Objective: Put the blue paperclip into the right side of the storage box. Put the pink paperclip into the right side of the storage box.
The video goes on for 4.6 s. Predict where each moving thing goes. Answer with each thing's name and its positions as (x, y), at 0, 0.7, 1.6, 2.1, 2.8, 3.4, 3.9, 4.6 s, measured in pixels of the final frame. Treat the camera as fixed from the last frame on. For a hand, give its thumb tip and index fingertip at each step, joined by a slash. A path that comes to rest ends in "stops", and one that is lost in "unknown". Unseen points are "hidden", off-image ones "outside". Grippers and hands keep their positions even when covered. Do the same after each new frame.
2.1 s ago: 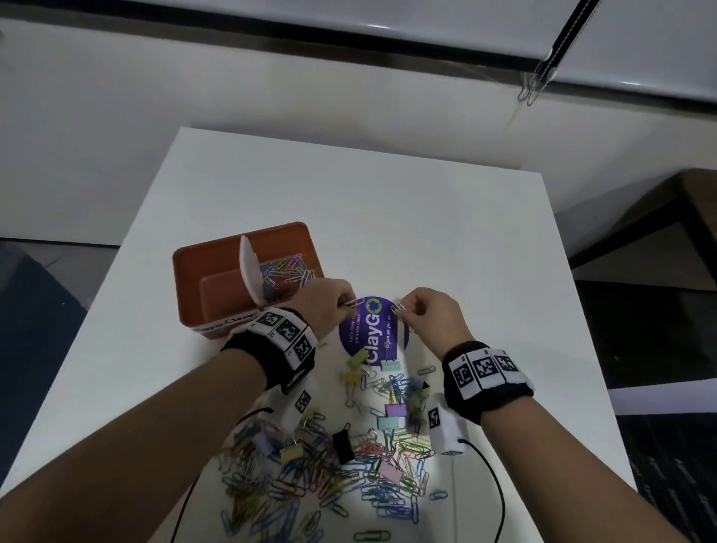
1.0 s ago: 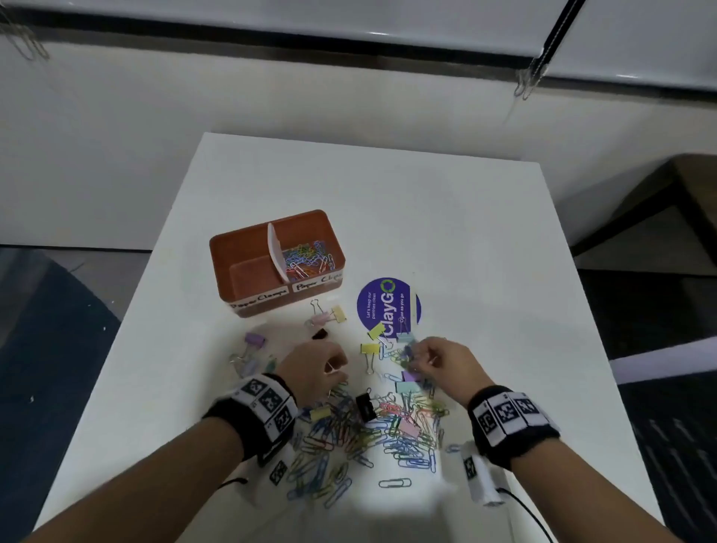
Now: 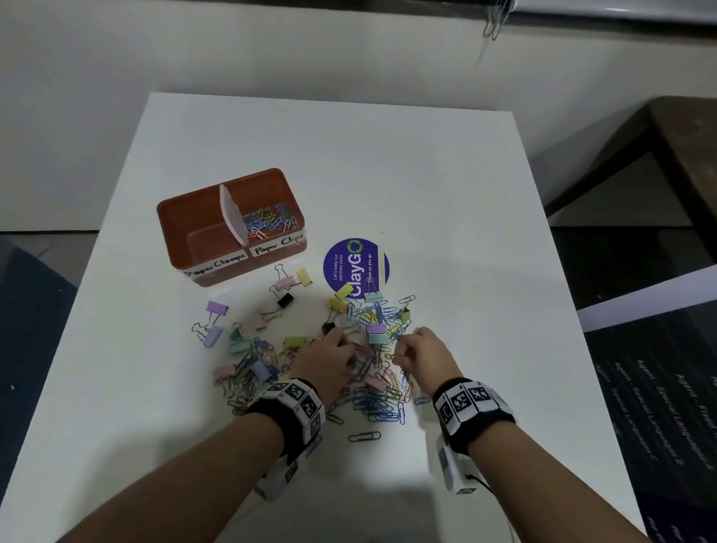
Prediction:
small bunch of colored paperclips: hidden hidden hidden (330, 311) (263, 200) hidden hidden hidden
pink paperclip: hidden hidden hidden hidden hidden hidden (397, 377) (400, 341)
left hand: (349, 370)/(346, 358) (350, 368)/(351, 359) (353, 357)/(351, 351) (331, 319)/(328, 313) (262, 202)/(262, 207) (342, 395)/(339, 370) (331, 374)/(336, 373) (330, 346)/(327, 343)
right hand: (399, 361)/(400, 361) (403, 362)/(397, 363) (397, 359)/(396, 365) (379, 330)/(389, 339) (297, 205)/(288, 205) (403, 395)/(406, 359) (398, 386)/(401, 378) (396, 346)/(400, 350)

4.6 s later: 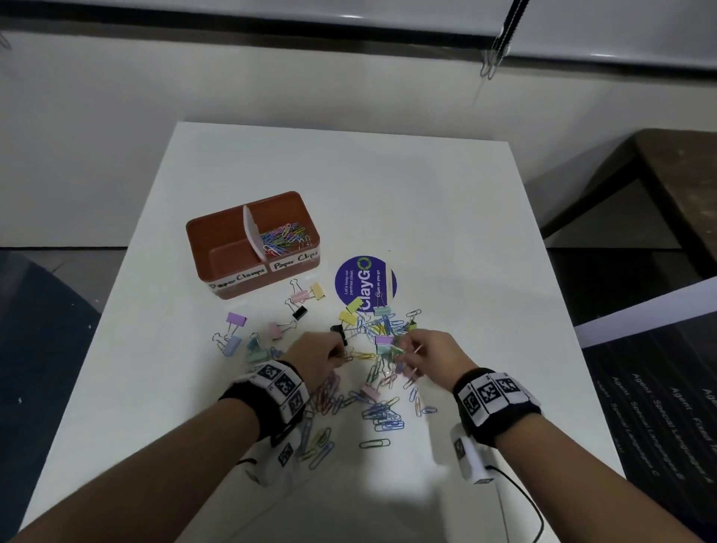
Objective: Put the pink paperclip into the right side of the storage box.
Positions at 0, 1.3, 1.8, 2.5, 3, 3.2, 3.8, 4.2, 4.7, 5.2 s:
small bunch of colored paperclips: hidden hidden hidden hidden hidden hidden hidden hidden (358, 340) (357, 357)
left hand: (343, 354)/(340, 352) (353, 355)/(358, 343) (340, 375)/(343, 363) (365, 350)/(360, 341) (365, 354)/(355, 349) (366, 360)/(362, 351) (382, 360)/(375, 356) (366, 361)/(355, 346) (357, 344)/(351, 342) (356, 359)/(350, 352)
right hand: (405, 356)/(408, 358) (419, 356)/(418, 347) (402, 350)/(403, 338) (410, 355)/(408, 356) (395, 370)/(396, 365) (400, 365)/(393, 362) (416, 377)/(409, 375) (414, 367)/(404, 365) (415, 366)/(405, 368) (416, 362)/(412, 367)

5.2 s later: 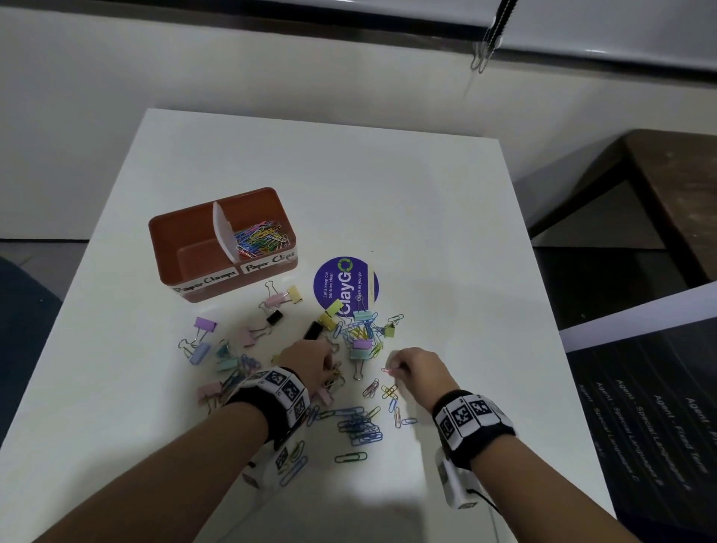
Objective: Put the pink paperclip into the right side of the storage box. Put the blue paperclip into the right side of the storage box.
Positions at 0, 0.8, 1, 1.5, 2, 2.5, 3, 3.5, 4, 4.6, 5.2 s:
small bunch of colored paperclips: (335, 365) (338, 360) (331, 353) (282, 308) (255, 223) hidden hidden hidden hidden hidden hidden
pink and blue paperclips: (388, 371) (386, 391) (381, 387) (365, 329) (290, 221) hidden hidden hidden hidden hidden hidden
bunch of blue paperclips: (362, 430) (362, 430) (362, 430) (362, 430) (362, 430) (362, 430) (360, 427) (352, 416) (353, 414) (354, 399) (275, 222)
pink and blue paperclips: hidden hidden hidden hidden hidden hidden hidden hidden (308, 407) (316, 393) (256, 205)
left hand: (334, 367)/(328, 360) (334, 363)/(330, 358) (330, 360)/(324, 353) (284, 317)/(277, 313) (258, 229)/(245, 230) (275, 335)/(273, 322) (301, 423)/(315, 396) (297, 419)/(306, 381) (303, 395)/(305, 388) (305, 388)/(303, 386) (249, 217)/(246, 218)
right hand: (397, 370)/(392, 377) (404, 396)/(388, 394) (399, 395)/(384, 395) (365, 341)/(367, 338) (288, 225)/(281, 219) (312, 317)/(308, 306) (367, 446)/(352, 402) (356, 420)/(357, 412) (354, 412)/(354, 407) (352, 402)/(353, 397) (271, 229)/(278, 228)

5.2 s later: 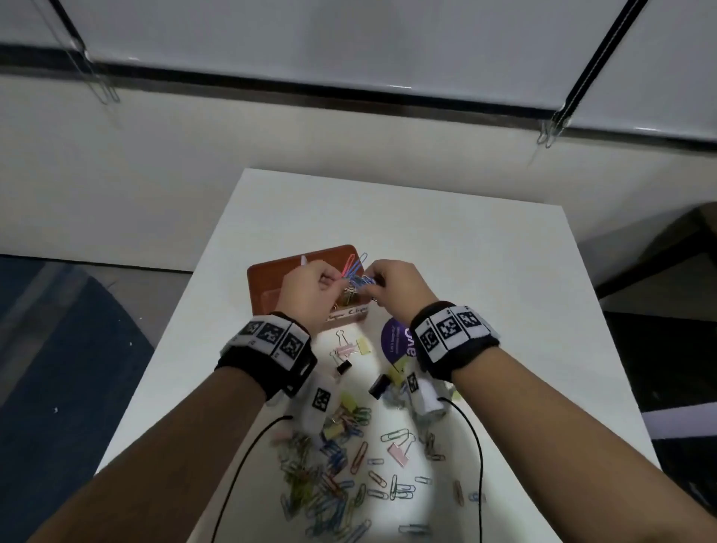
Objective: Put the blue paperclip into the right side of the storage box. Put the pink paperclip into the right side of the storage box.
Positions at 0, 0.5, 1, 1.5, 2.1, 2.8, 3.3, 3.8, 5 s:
left hand: (345, 277)/(341, 277) (331, 299)/(327, 296) (338, 493)/(330, 472) (324, 480)/(325, 465) (326, 451)/(322, 447) (293, 465)/(294, 454) (300, 461)/(299, 458) (313, 401)/(308, 404) (323, 374)/(320, 368)
right hand: (360, 288)/(365, 286) (361, 288)/(361, 288) (379, 503)/(373, 473) (362, 487)/(357, 452) (367, 472)/(362, 472) (336, 462)/(338, 452) (340, 454)/(348, 458) (351, 324)/(350, 322) (372, 419)/(376, 405)

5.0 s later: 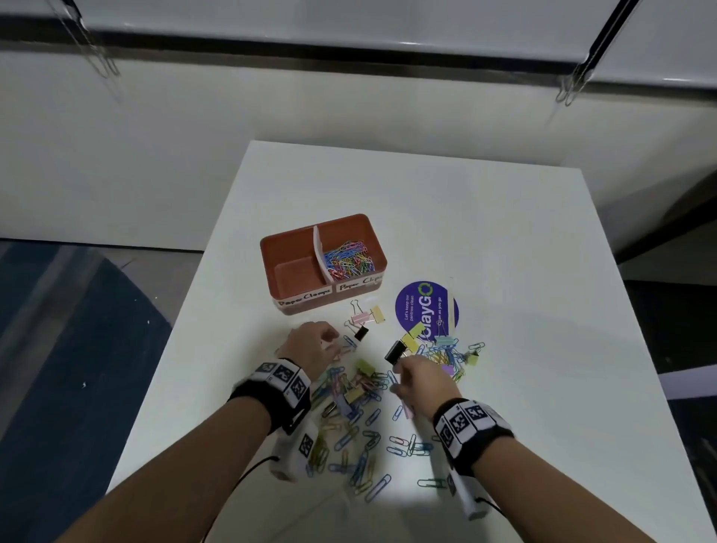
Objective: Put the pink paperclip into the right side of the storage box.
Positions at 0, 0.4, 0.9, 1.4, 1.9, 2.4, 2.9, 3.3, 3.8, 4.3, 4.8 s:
pink paperclip: hidden hidden hidden hidden hidden hidden hidden hidden hidden (387, 360) (404, 359)
left hand: (340, 342)/(337, 337) (361, 325)/(350, 333) (355, 338)/(348, 333) (356, 345)/(351, 340) (369, 379)/(368, 366) (366, 358)/(360, 347) (360, 341)/(357, 342) (360, 343)/(357, 341) (373, 383)/(372, 371) (367, 376)/(366, 371) (371, 362)/(367, 359)
right hand: (390, 384)/(393, 371) (399, 362)/(395, 370) (376, 383)/(372, 361) (384, 374)/(385, 377) (405, 374)/(397, 378) (382, 382)/(383, 363) (388, 374)/(384, 373) (389, 376)/(387, 377) (393, 360)/(393, 359) (393, 356)/(391, 359) (404, 359)/(405, 363)

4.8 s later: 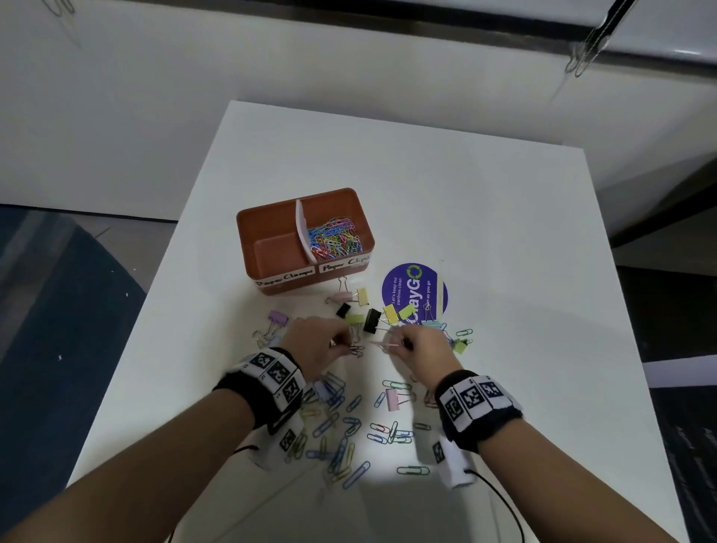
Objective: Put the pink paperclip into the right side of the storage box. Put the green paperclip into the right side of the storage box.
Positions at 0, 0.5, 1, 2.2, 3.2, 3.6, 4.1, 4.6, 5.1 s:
small bunch of colored paperclips: (355, 348) (338, 223) hidden hidden hidden hidden hidden hidden hidden
pink paperclip: (389, 345) (350, 220) hidden hidden hidden hidden hidden hidden hidden
green paperclip: hidden hidden hidden hidden (375, 414) (372, 412) (348, 424) (355, 431) (355, 404)
left hand: (354, 348)/(350, 345) (339, 227)/(336, 223) (339, 373)/(336, 362) (355, 367)/(345, 368) (334, 419)/(331, 412) (336, 414)/(332, 405) (324, 444)/(327, 432) (322, 432)/(324, 425) (328, 432)/(324, 423)
right hand: (388, 345)/(389, 350) (352, 226)/(353, 212) (395, 348)/(397, 355) (389, 405)/(378, 394) (394, 416)/(392, 418) (385, 411)/(386, 418) (349, 421)/(347, 415) (363, 428)/(359, 428) (361, 400)/(349, 384)

